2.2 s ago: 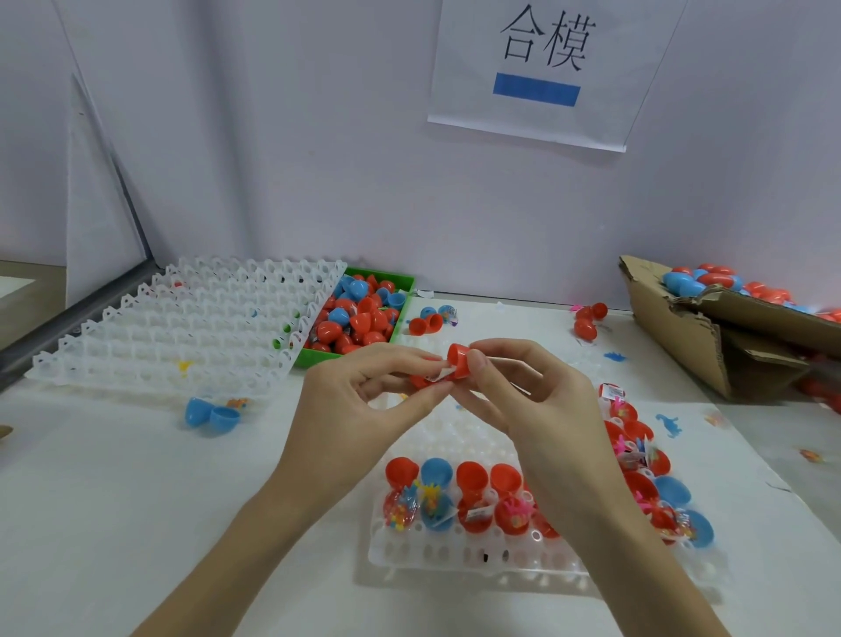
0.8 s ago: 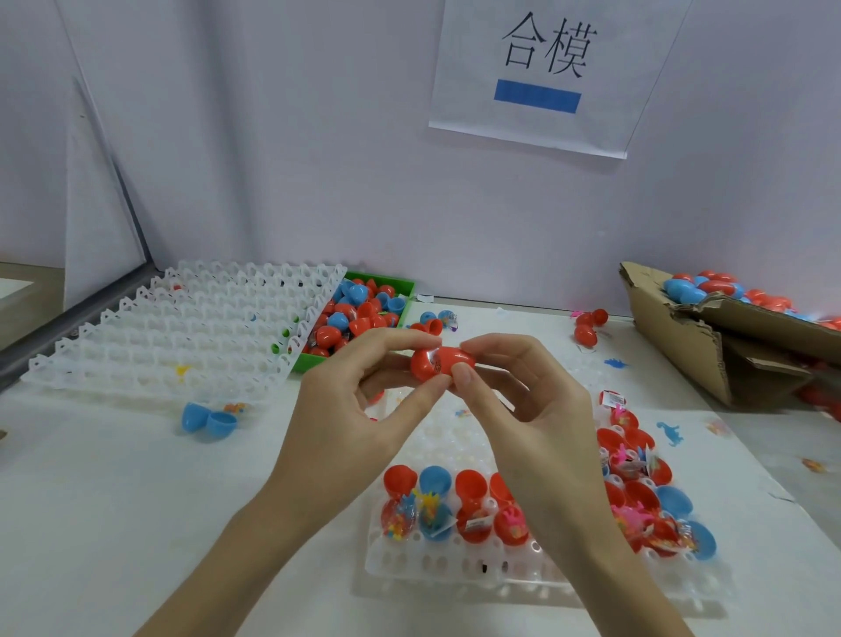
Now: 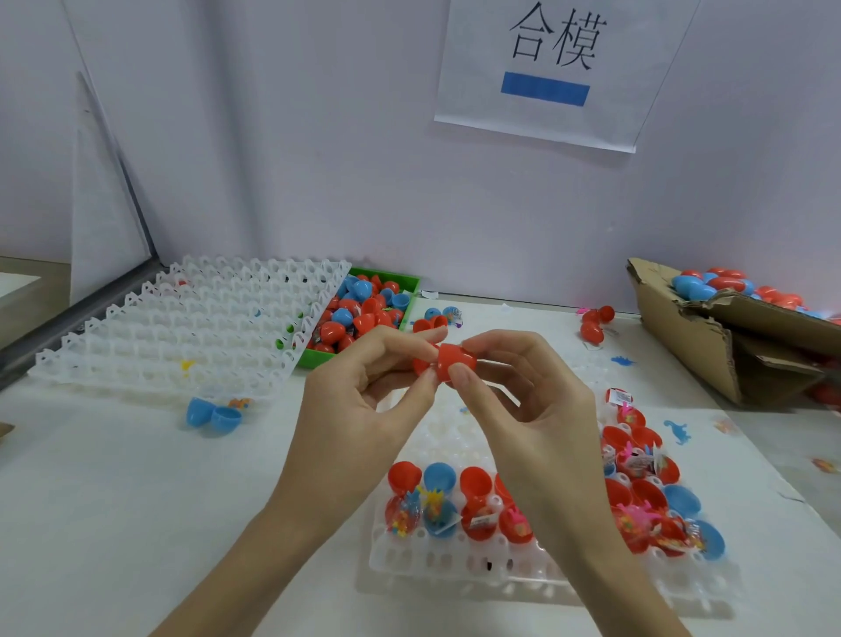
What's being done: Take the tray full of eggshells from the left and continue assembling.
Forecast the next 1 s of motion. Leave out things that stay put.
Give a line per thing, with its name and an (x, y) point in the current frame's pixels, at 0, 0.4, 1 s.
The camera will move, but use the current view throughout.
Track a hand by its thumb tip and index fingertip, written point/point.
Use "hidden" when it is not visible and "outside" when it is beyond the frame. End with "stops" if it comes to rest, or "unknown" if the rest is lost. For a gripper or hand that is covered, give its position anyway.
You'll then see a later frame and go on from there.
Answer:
left hand: (439, 374)/(442, 360) (435, 375)/(443, 358) (448, 376)/(443, 327)
right hand: (453, 369)/(465, 345) (459, 366)/(472, 340) (476, 361)/(476, 326)

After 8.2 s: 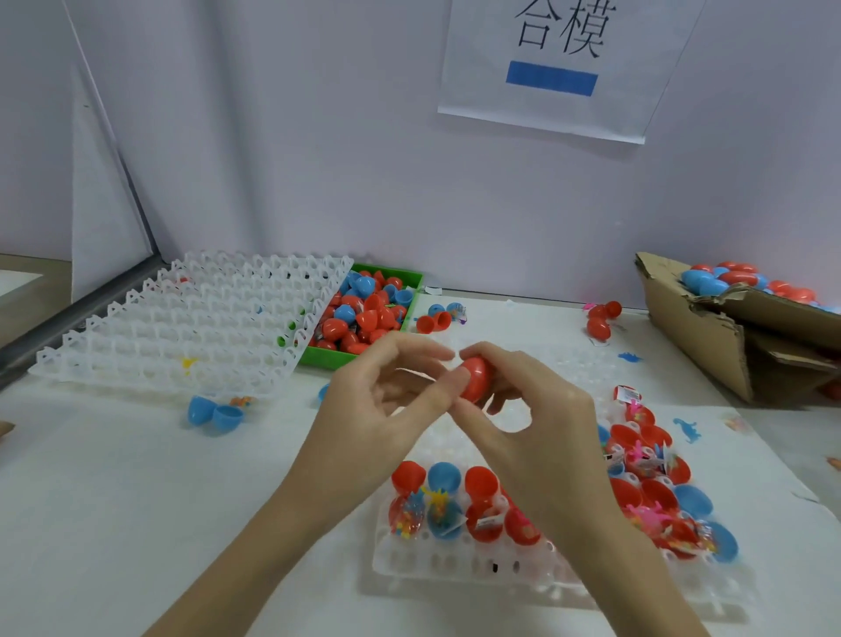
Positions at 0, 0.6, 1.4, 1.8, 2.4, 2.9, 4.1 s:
red plastic toy eggshell: (473, 378) (457, 384) (461, 379) (452, 383) (462, 383) (463, 379) (761, 213)
left hand: (464, 368)/(456, 353) (472, 391)/(453, 367) (446, 363)/(470, 378) (459, 375)/(475, 386) (481, 398)/(461, 376) (444, 377)/(475, 396) (392, 329)/(444, 381)
right hand: (444, 396)/(457, 352) (445, 411)/(450, 356) (460, 402)/(467, 343) (439, 404)/(452, 347) (455, 404)/(455, 355) (459, 396)/(460, 340) (739, 210)/(720, 228)

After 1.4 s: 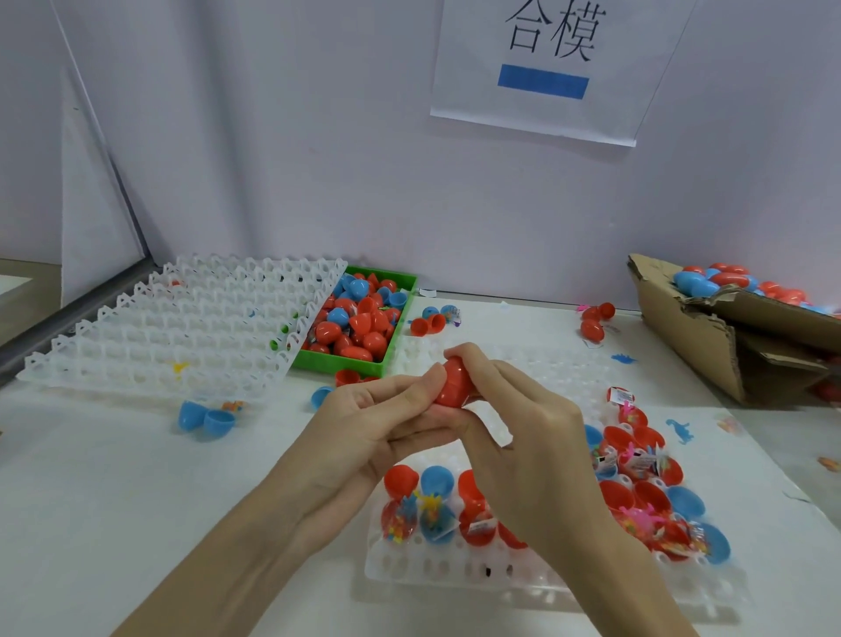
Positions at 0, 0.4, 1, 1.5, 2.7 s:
red plastic toy eggshell: (453, 382) (444, 386) (454, 387) (455, 382) (751, 216)
left hand: (437, 366)/(463, 382) (451, 378)/(468, 389) (473, 402)/(453, 379) (435, 381)/(467, 400) (384, 332)/(436, 385)
right hand: (452, 406)/(459, 346) (432, 408)/(444, 350) (447, 407)/(447, 358) (451, 399)/(452, 344) (729, 213)/(710, 230)

